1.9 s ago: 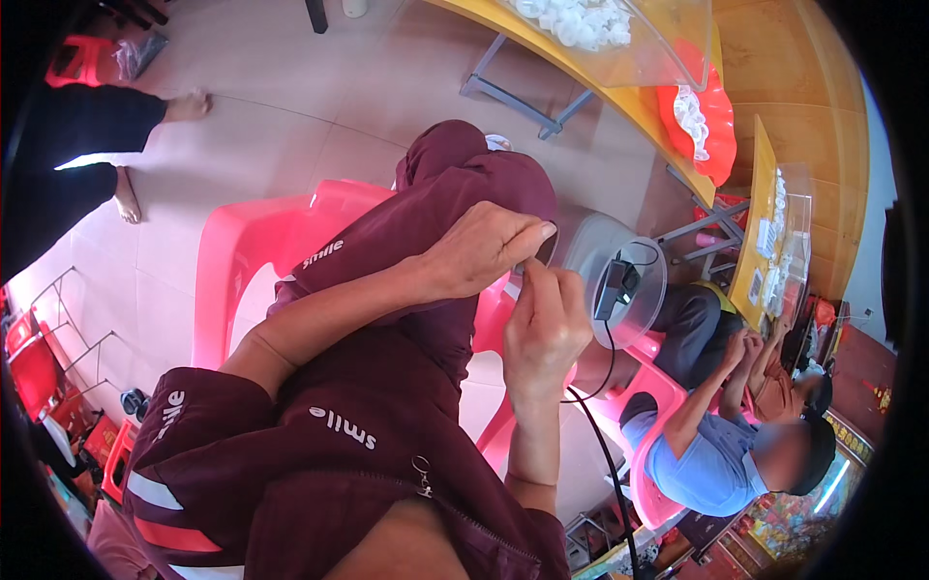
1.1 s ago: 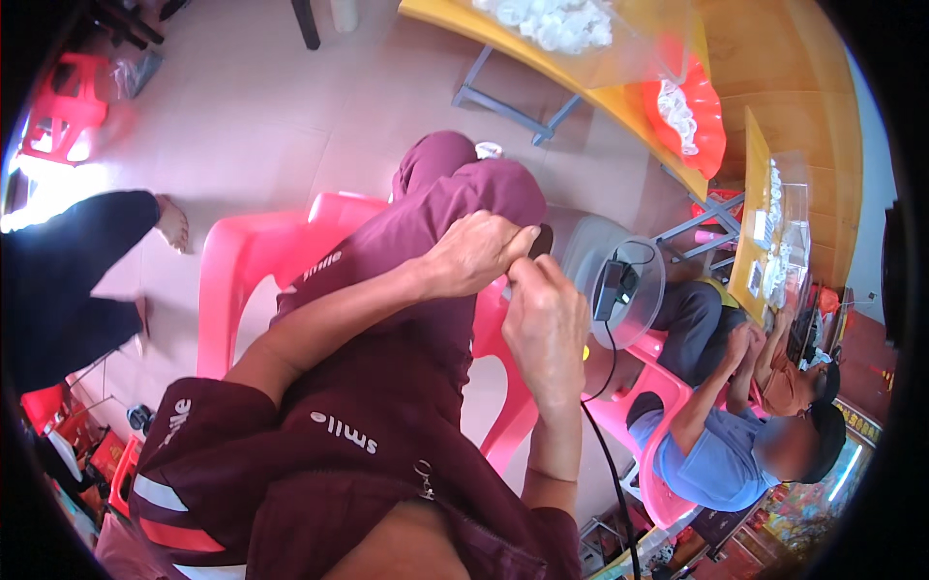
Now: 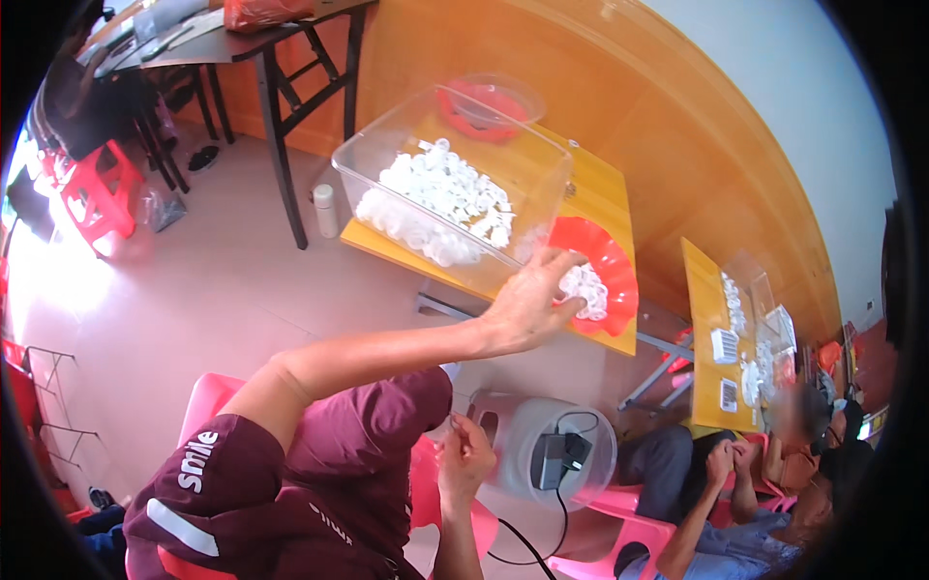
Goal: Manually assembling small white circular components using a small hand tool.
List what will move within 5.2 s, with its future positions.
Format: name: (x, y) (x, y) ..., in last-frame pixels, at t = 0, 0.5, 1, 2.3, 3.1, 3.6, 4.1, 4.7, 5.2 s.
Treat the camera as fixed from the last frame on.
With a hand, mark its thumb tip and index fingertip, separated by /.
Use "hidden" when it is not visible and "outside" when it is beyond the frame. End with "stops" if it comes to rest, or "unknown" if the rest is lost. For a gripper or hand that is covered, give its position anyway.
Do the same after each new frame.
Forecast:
small yellow-handled screwdriver: (454, 425) (443, 424) (431, 428) (441, 458) (450, 457) (447, 457) (442, 461) (456, 466) (432, 443)
white round plastic component: hidden hidden hidden (458, 403) (449, 429) (439, 425) (436, 431) (423, 418) (426, 414)
left hand: (578, 304)/(581, 262) (445, 241)/(450, 235) (425, 254)/(444, 249) (440, 411)/(446, 400) (438, 444)/(450, 413) (423, 422)/(448, 409) (423, 420)/(452, 418) (404, 406)/(439, 404) (405, 399)/(447, 404)
right hand: (447, 431)/(452, 417) (444, 426)/(443, 420) (429, 428)/(427, 422) (468, 419)/(444, 410) (465, 430)/(461, 417) (454, 436)/(455, 430) (450, 433)/(457, 428) (468, 444)/(462, 419) (438, 450)/(436, 424)

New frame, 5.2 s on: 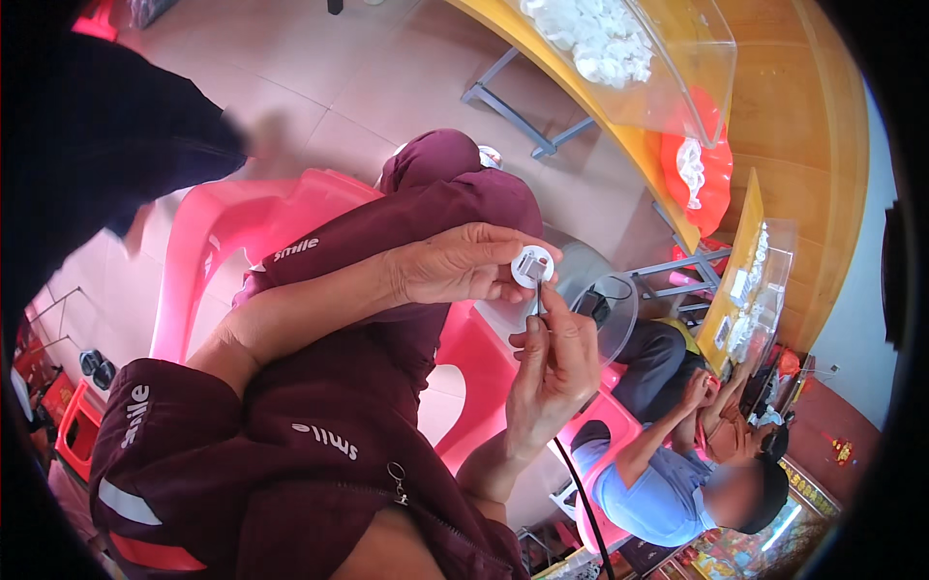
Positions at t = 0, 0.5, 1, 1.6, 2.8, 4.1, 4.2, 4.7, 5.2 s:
small yellow-handled screwdriver: (537, 309) (534, 305) (528, 328) (526, 332) (531, 312) hidden hidden (533, 324) (534, 314)
white round plastic component: (533, 265) (537, 269) (537, 270) (533, 272) (538, 275) stops
left hand: (516, 241)/(556, 255) (519, 254)/(555, 252) (518, 254)/(555, 254) (516, 255)/(551, 255) (522, 259)/(553, 257) (527, 280)/(549, 267) (525, 284)/(549, 270) (520, 277)/(546, 270) (523, 274)/(549, 264)
right hand: (539, 318)/(551, 286) (539, 311)/(544, 280) (535, 312)/(544, 279) (531, 312)/(543, 277) (531, 318)/(542, 281) (525, 319)/(530, 289) (530, 323)/(533, 290) (531, 335)/(542, 300) (526, 320)/(545, 290)

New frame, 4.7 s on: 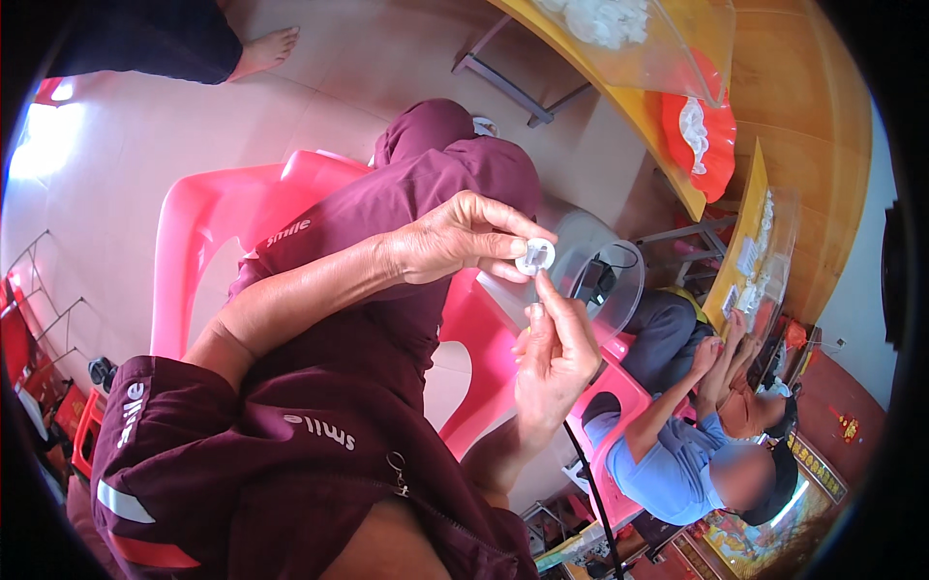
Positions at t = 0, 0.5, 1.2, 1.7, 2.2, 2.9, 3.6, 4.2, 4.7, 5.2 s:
right hand: (535, 308)/(544, 272) (529, 292)/(548, 260) (527, 284)/(543, 253) (523, 275)/(546, 241) (525, 286)/(544, 252) (526, 287)/(544, 254) (523, 287)/(543, 250) (532, 293)/(546, 264) (526, 289)/(541, 258) (524, 291)/(537, 259)

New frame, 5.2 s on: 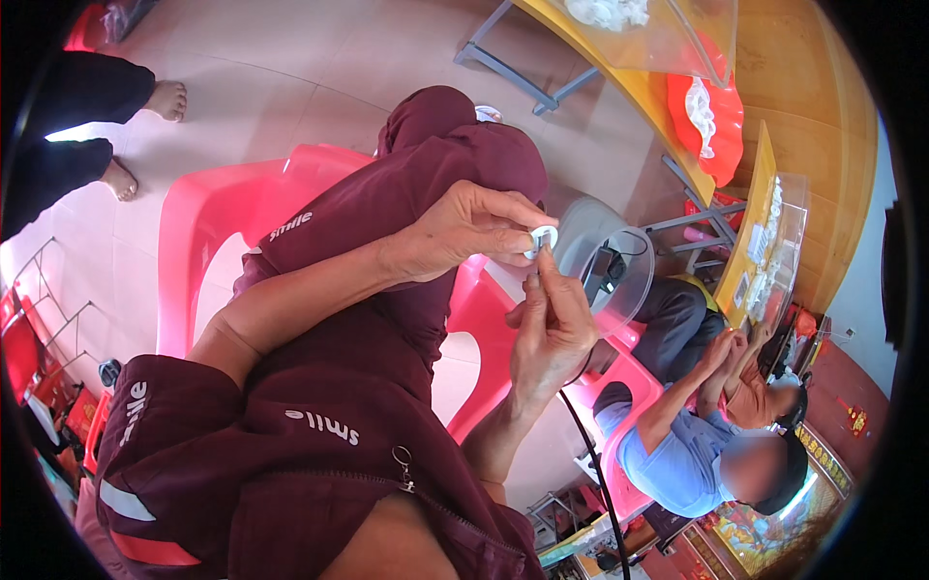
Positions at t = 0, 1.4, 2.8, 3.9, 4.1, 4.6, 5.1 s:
small yellow-handled screwdriver: (540, 273) (546, 315) (518, 278) (566, 222) (557, 223) (555, 231) (552, 236)
white round plastic component: (541, 239) (523, 244) (515, 243) hidden hidden hidden hidden
left hand: (526, 246)/(552, 229) (536, 216)/(544, 251) (536, 214)/(518, 264) (753, 181)/(740, 162) (768, 192)/(747, 114) outside outside
right hand: (532, 279)/(545, 246) (538, 281)/(541, 250) (526, 293)/(520, 272) (560, 233)/(564, 213) (551, 235)/(556, 217) (549, 240)/(558, 222) (546, 247)/(553, 226)

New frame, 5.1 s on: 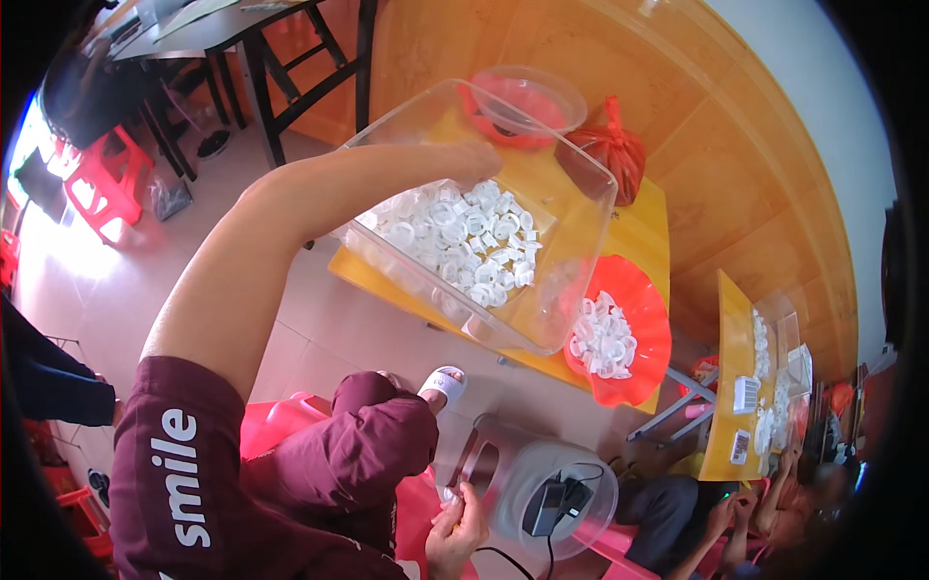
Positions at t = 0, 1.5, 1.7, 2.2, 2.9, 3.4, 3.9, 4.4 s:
small yellow-handled screwdriver: (460, 490) (432, 547) (426, 550) (402, 547) (412, 524) (419, 539) stops
white round plastic component: hidden (416, 506) (409, 505) (397, 502) (404, 479) stops
left hand: (463, 188)/(475, 181) (409, 518)/(416, 492) (404, 517)/(413, 490) (382, 517)/(413, 489) (379, 465)/(418, 465) (384, 470)/(418, 467) (384, 479)/(417, 472) (387, 483)/(419, 470)
right hand: (454, 499)/(462, 482) (429, 514)/(438, 505) (422, 512)/(429, 505) (403, 509)/(420, 501) (402, 514)/(411, 494) (419, 514)/(409, 488) (419, 514)/(412, 488) (412, 509)/(411, 485)

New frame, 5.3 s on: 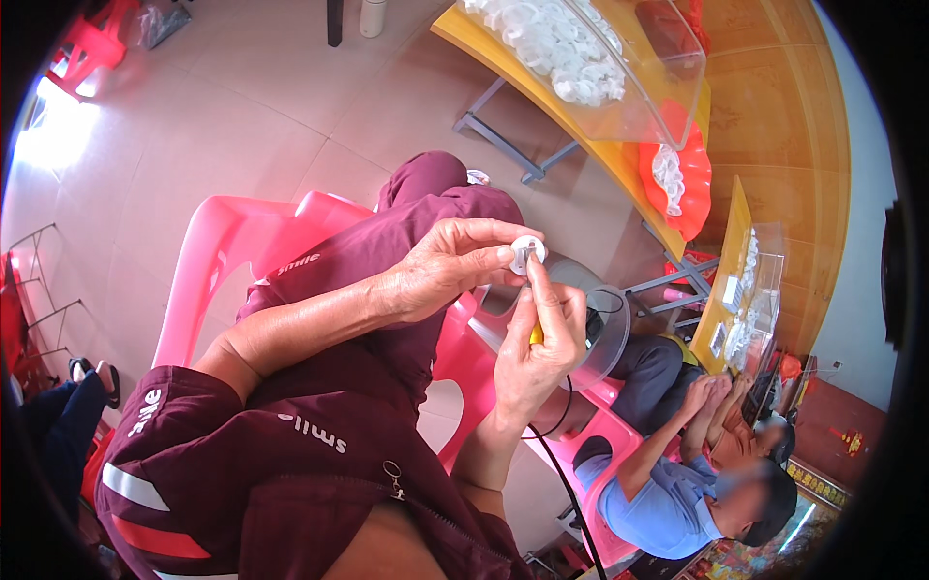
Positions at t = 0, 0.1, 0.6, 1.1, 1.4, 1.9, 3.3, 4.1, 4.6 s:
small yellow-handled screwdriver: (536, 328) (535, 328) (530, 325) (528, 319) (530, 320) (519, 324) (512, 318) (505, 319) (498, 263)
white round plastic component: (527, 254) (527, 254) (521, 254) (520, 252) (516, 251) (517, 251) (505, 251) stops
left hand: (510, 251)/(538, 239) (512, 252)/(539, 240) (508, 256)/(532, 241) (505, 255)/(529, 234) (503, 250)/(526, 235) (499, 242)/(527, 231) (493, 249)/(515, 234) unknown
right hand: (527, 293)/(538, 253) (526, 292)/(538, 253) (521, 291)/(532, 251) (515, 286)/(527, 254) (515, 283)/(521, 253) (512, 292)/(519, 252) (502, 290)/(509, 256) (499, 287)/(506, 256) (496, 295)/(499, 266)

